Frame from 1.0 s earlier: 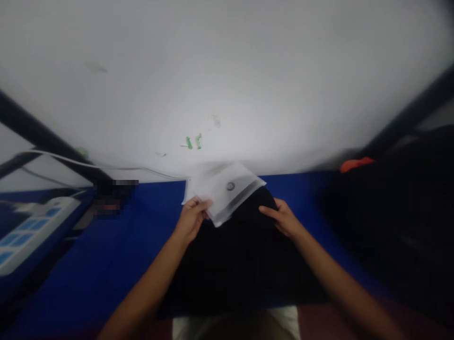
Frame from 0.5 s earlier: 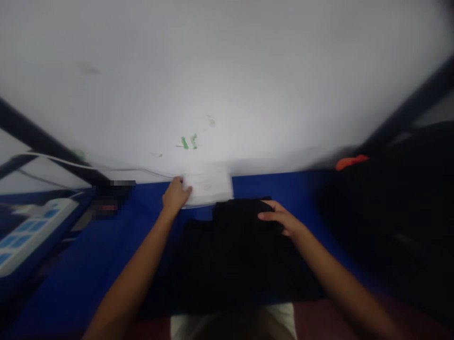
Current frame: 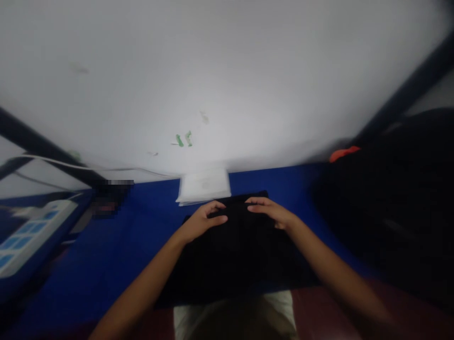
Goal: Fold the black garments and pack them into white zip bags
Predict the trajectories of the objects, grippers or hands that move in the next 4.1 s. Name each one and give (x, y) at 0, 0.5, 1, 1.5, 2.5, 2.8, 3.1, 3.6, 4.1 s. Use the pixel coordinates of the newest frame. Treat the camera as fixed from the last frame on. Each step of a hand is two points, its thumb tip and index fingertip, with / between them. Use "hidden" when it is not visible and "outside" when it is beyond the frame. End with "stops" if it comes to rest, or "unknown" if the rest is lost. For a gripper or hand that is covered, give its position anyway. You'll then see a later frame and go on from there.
black garment: (240, 221) (251, 221) (211, 228) (218, 240) (230, 234) (231, 237) (227, 245) (232, 245) (233, 244)
left hand: (227, 217)/(227, 210) (254, 224)/(252, 218) (168, 232)/(169, 222) (170, 241)/(165, 240) (212, 228)/(209, 225) (209, 238)/(206, 237) (201, 297)/(201, 283) (223, 261)/(224, 227) (221, 261)/(222, 227)
right hand: (249, 209)/(245, 207) (250, 198)/(244, 203) (260, 212)/(254, 194) (275, 228)/(268, 212) (267, 210)/(266, 205) (269, 226)/(266, 220) (290, 258)/(281, 251) (254, 218)/(251, 211) (257, 196)/(256, 197)

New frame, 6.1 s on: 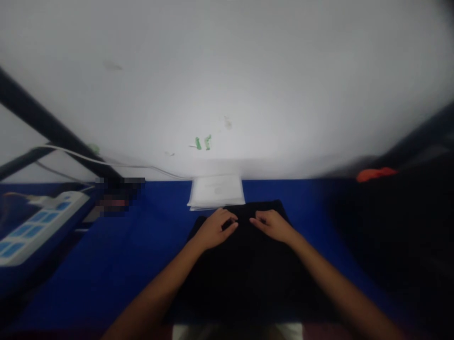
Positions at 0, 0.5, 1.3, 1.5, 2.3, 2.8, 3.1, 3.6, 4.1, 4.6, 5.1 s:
left hand: (237, 224)/(239, 222) (237, 226)/(239, 223) (238, 233)/(240, 222) (238, 234)/(240, 221) (239, 234)/(240, 222) (239, 233)/(240, 221) (238, 233)/(241, 221) (239, 233)/(241, 222) (239, 233)/(241, 222) (238, 234)/(240, 222) (215, 305)/(220, 282)
right hand: (251, 220)/(261, 227) (251, 222)/(260, 229) (252, 222)/(250, 215) (249, 234)/(245, 210) unknown

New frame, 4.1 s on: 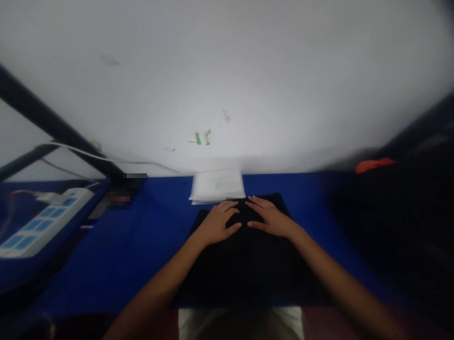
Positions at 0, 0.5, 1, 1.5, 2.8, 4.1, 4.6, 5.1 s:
black garment: (246, 243) (246, 243) (246, 243) (246, 243) (244, 248) (247, 251) (232, 253) (261, 252)
left hand: (240, 225)/(242, 214) (240, 225)/(241, 215) (218, 289)/(223, 269) (195, 302)/(206, 291) (199, 236)/(199, 230) (212, 249)/(215, 242) (191, 245)/(189, 235) (248, 260)/(249, 248)
right hand: (249, 226)/(245, 203) (248, 226)/(246, 204) (289, 276)/(276, 249) (314, 308)/(299, 288) (291, 228)/(285, 218) (300, 252)/(296, 253) (262, 248)/(260, 244) (261, 232)/(265, 234)

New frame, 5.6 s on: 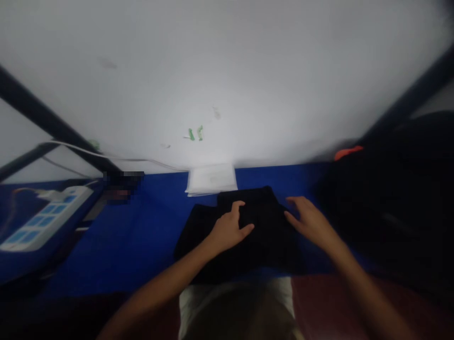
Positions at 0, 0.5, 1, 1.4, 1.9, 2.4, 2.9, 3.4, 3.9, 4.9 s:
white zip bag with logo: (211, 178) (211, 178) (213, 177) (208, 201) (205, 227) (216, 221) (217, 215) (222, 220) (226, 223) (227, 229)
black garment: (265, 227) (254, 214) (255, 224) (250, 224) (248, 231) (239, 231) (240, 227) (235, 227) (233, 228) (228, 230)
left hand: (252, 226)/(245, 205) (243, 203)/(240, 187) (205, 187)/(211, 183) (217, 209)/(215, 210) (230, 217)/(220, 226) (236, 239)/(227, 242) (234, 258)/(229, 249) (246, 249)/(241, 250) (251, 250)/(252, 250) (218, 218)/(212, 206)
right hand: (285, 214)/(283, 201) (267, 228)/(253, 217) (266, 235)/(257, 220) (260, 225)/(255, 209) (248, 231)/(244, 215) (241, 228)/(235, 217) (241, 213)/(238, 201) (238, 218)/(237, 199) unknown

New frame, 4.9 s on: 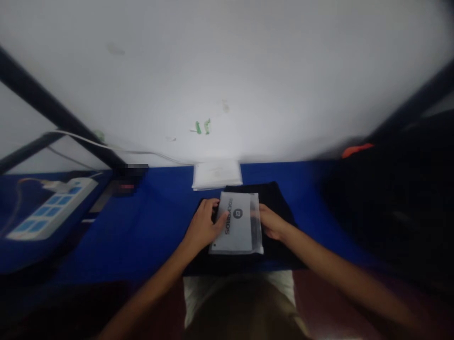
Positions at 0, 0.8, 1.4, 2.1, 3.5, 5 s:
white zip bag with logo: (236, 223) (254, 208) (249, 203) (252, 203) (265, 167) (265, 170)
black garment: (236, 224) (252, 208) (251, 208) (254, 207) hidden hidden
left hand: (225, 212)/(220, 201) (233, 209)/(238, 206) (237, 220)/(236, 230) (241, 218)/(235, 230) (235, 265)/(240, 242) (203, 249)/(207, 246)
right hand: (243, 215)/(241, 212) (259, 197)/(246, 200) (256, 219)/(255, 217) (249, 229)/(247, 230) (271, 171)/(258, 162) (305, 244)/(290, 234)

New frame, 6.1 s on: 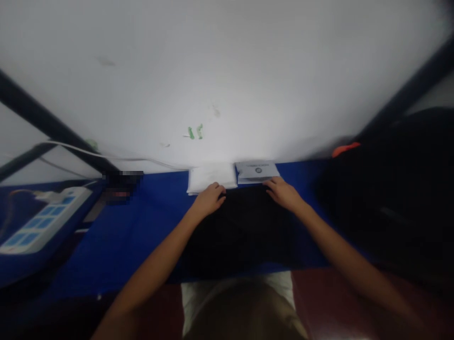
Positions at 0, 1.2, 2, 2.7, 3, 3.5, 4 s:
black garment: (245, 222) (233, 234) (245, 227) (268, 221) (261, 212) (249, 221) (251, 223)
left hand: (224, 197)/(226, 193) (190, 235)/(183, 230) (229, 221)/(228, 215) (261, 220)/(255, 198) (256, 209)/(250, 185) (212, 188)/(213, 184) (207, 192)/(211, 191)
right hand: (269, 189)/(264, 184) (276, 220)/(273, 219) (261, 213)/(258, 204) (283, 217)/(282, 192) (273, 230)/(255, 211) (254, 221)/(250, 210) (261, 222)/(258, 200)

